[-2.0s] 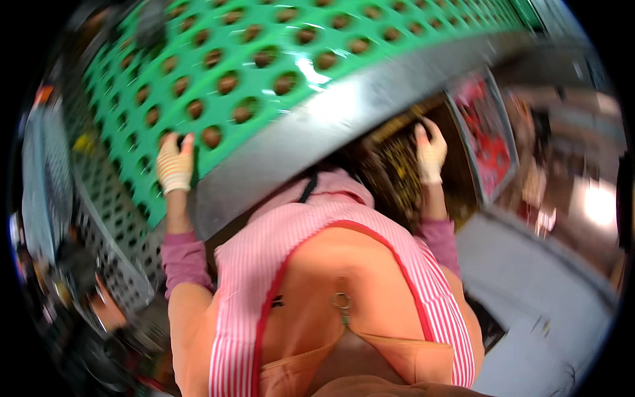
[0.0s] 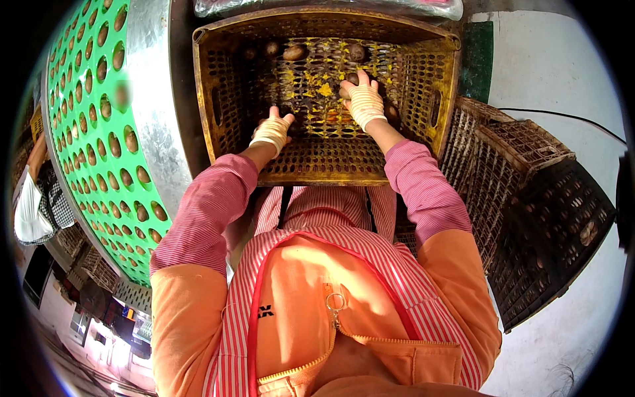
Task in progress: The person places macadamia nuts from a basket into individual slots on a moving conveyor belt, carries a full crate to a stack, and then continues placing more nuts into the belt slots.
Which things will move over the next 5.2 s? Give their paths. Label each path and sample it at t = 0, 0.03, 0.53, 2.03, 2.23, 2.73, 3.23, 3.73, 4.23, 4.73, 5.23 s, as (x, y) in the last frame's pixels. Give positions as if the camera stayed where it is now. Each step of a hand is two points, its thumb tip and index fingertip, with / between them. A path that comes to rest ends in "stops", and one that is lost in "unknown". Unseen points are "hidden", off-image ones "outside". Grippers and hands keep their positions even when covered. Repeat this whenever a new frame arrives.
small handful of brown nuts: (285, 119) (284, 119) (306, 111) hidden hidden hidden hidden hidden hidden hidden hidden
small handful of brown nuts: (350, 84) (350, 84) (358, 77) (143, 165) (137, 182) (164, 246) (164, 168) (157, 208) (168, 243) (156, 267) hidden
left hand: (286, 137)/(287, 118) (286, 136)/(286, 117) (296, 127)/(296, 103) (170, 268)/(164, 270) (151, 255)/(150, 258) (156, 250)/(151, 236) (207, 290)/(203, 293) (175, 256)/(165, 251) (172, 244)/(162, 240) (155, 266)/(154, 270) (161, 273)/(160, 271)
right hand: (344, 85)/(358, 74) (344, 86)/(357, 73) (345, 79)/(351, 65) (129, 182)/(135, 142) (130, 199)/(127, 164) (174, 246)/(151, 248) (144, 181)/(147, 159) (141, 210)/(146, 202) (156, 246)/(159, 223) (150, 207)/(155, 203) (151, 214)/(158, 202)

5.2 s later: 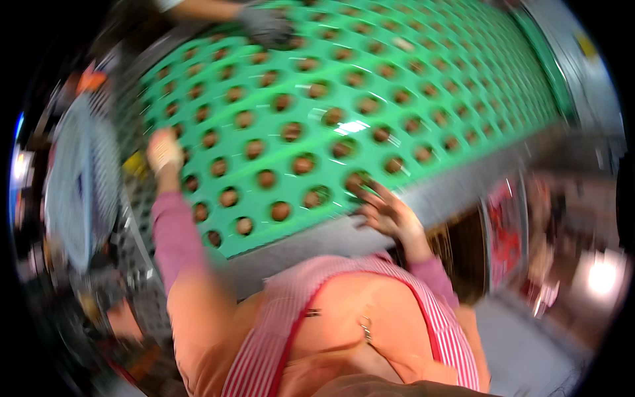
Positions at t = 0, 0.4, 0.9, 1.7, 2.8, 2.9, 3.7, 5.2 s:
small handful of brown nuts: hidden (449, 232) (449, 232) (436, 220) (422, 215) (425, 219) (311, 167) hidden
small handful of brown nuts: hidden (454, 304) (429, 288) (449, 264) (432, 255) (433, 256) (411, 165) hidden
left hand: (172, 136)/(172, 134) (316, 147)/(320, 123) (436, 242)/(446, 235) (429, 232)/(438, 224) (430, 224)/(425, 209) (429, 232)/(427, 221) (319, 181)/(310, 156) (347, 121)/(345, 94)
right hand: (395, 198)/(366, 180) (393, 219)/(376, 200) (420, 287)/(426, 283) (442, 260)/(447, 264) (426, 257)/(435, 253) (428, 255)/(436, 251) (391, 163)/(399, 139) (442, 247)/(446, 240)

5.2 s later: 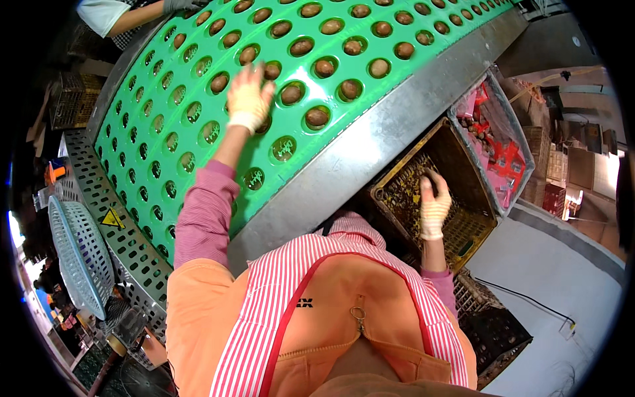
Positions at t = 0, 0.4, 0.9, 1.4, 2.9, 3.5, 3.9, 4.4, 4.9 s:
yellow-stained plastic crate: (435, 197) (435, 197) (435, 197) (450, 216) hidden hidden outside (184, 395) (225, 393)
left hand: (273, 86)/(261, 62) (299, 114)/(308, 97) (339, 92)/(341, 77) (388, 136)/(392, 110) outside outside outside outside unknown
right hand: (425, 179)/(428, 171) (431, 256)/(419, 251) (433, 250)/(407, 247) (427, 262)/(423, 253) unknown

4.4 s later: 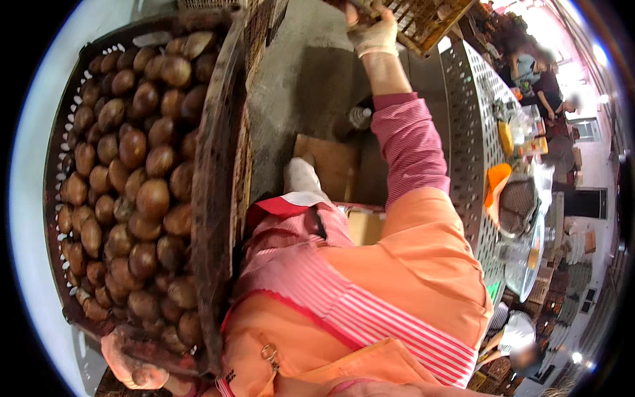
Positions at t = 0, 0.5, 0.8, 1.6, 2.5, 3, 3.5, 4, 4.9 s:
yellow-stained plastic crate: (422, 18) outside outside outside (398, 24) (398, 24) (398, 24) hidden hidden
right hand: (377, 5)/(371, 2) (363, 24)/(356, 23) (375, 10)/(367, 9) outside (381, 25)/(376, 36) (345, 41)/(342, 52) (393, 113)/(390, 126) (213, 222)/(185, 242) (270, 117)/(239, 140)

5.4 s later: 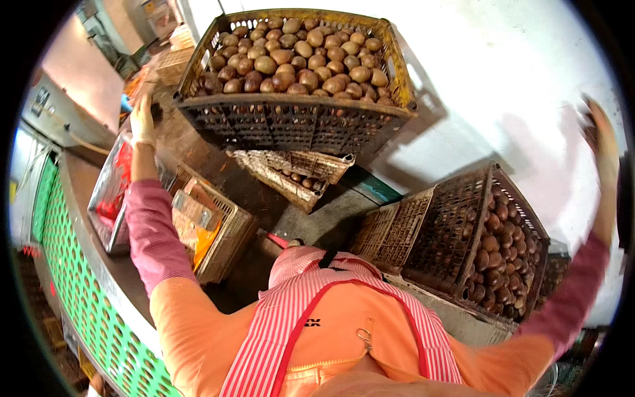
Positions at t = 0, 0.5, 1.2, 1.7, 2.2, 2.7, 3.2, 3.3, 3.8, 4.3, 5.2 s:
dark yellow-rimmed crate of nuts: (296, 79) (295, 84) (274, 102) (277, 109) (259, 99) (251, 94) (229, 165) (229, 173) (232, 189) (223, 176) (213, 178)
beige crate of nuts: (293, 167) (293, 167) (293, 167) (293, 167) (293, 167) (293, 167) (293, 167) (293, 167) (293, 167) (293, 167) (375, 103)
left hand: (149, 100)/(150, 96) (213, 51)/(212, 41) (176, 72)/(181, 65) (172, 93)/(176, 85) (162, 82)/(167, 74) (136, 147)/(131, 143) (155, 215)/(149, 212) (161, 222)/(152, 220) (168, 230)/(158, 228) (156, 197)/(140, 196) (323, 68)/(315, 64)
right hand: (590, 112)/(581, 103) (395, 56)/(398, 53) (409, 41)/(399, 45) (416, 44)/(409, 50) (386, 18)/(383, 28) (330, 11)/(328, 20) (250, 100)/(245, 86) (247, 110)/(242, 96) (253, 137)/(250, 121) (246, 125)/(244, 112) (431, 113)/(432, 112)

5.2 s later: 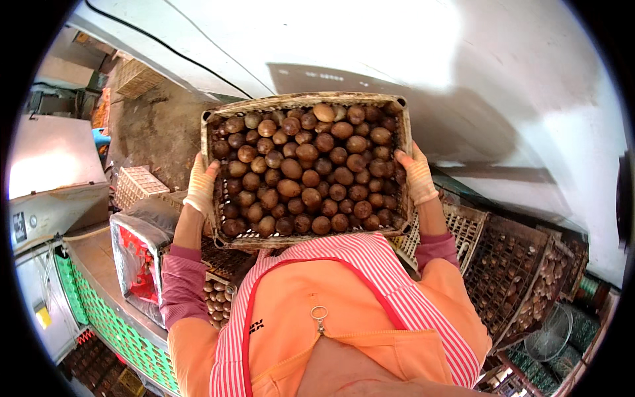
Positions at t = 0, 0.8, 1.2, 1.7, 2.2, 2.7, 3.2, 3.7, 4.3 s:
beige crate of nuts: (306, 169) (284, 146) (339, 134) (192, 302) (192, 302) (192, 302) (192, 302) hidden hidden
large handful of brown nuts: hidden hidden hidden hidden hidden (199, 296) (191, 317) outside outside
left hand: (216, 162)/(207, 149) (235, 105)/(228, 93) (197, 191)/(187, 178) (211, 322)/(189, 327) (214, 312)/(191, 311) (213, 305)/(191, 302) (199, 323)/(188, 321) (249, 394)/outside outside
right hand: (397, 152)/(400, 135) (404, 165)/(411, 149) (418, 154)/(430, 146) (224, 241)/(212, 214) (205, 294)/(186, 273) (196, 297)/(183, 280) (176, 321)/(180, 307) outside (249, 388)/(245, 395)

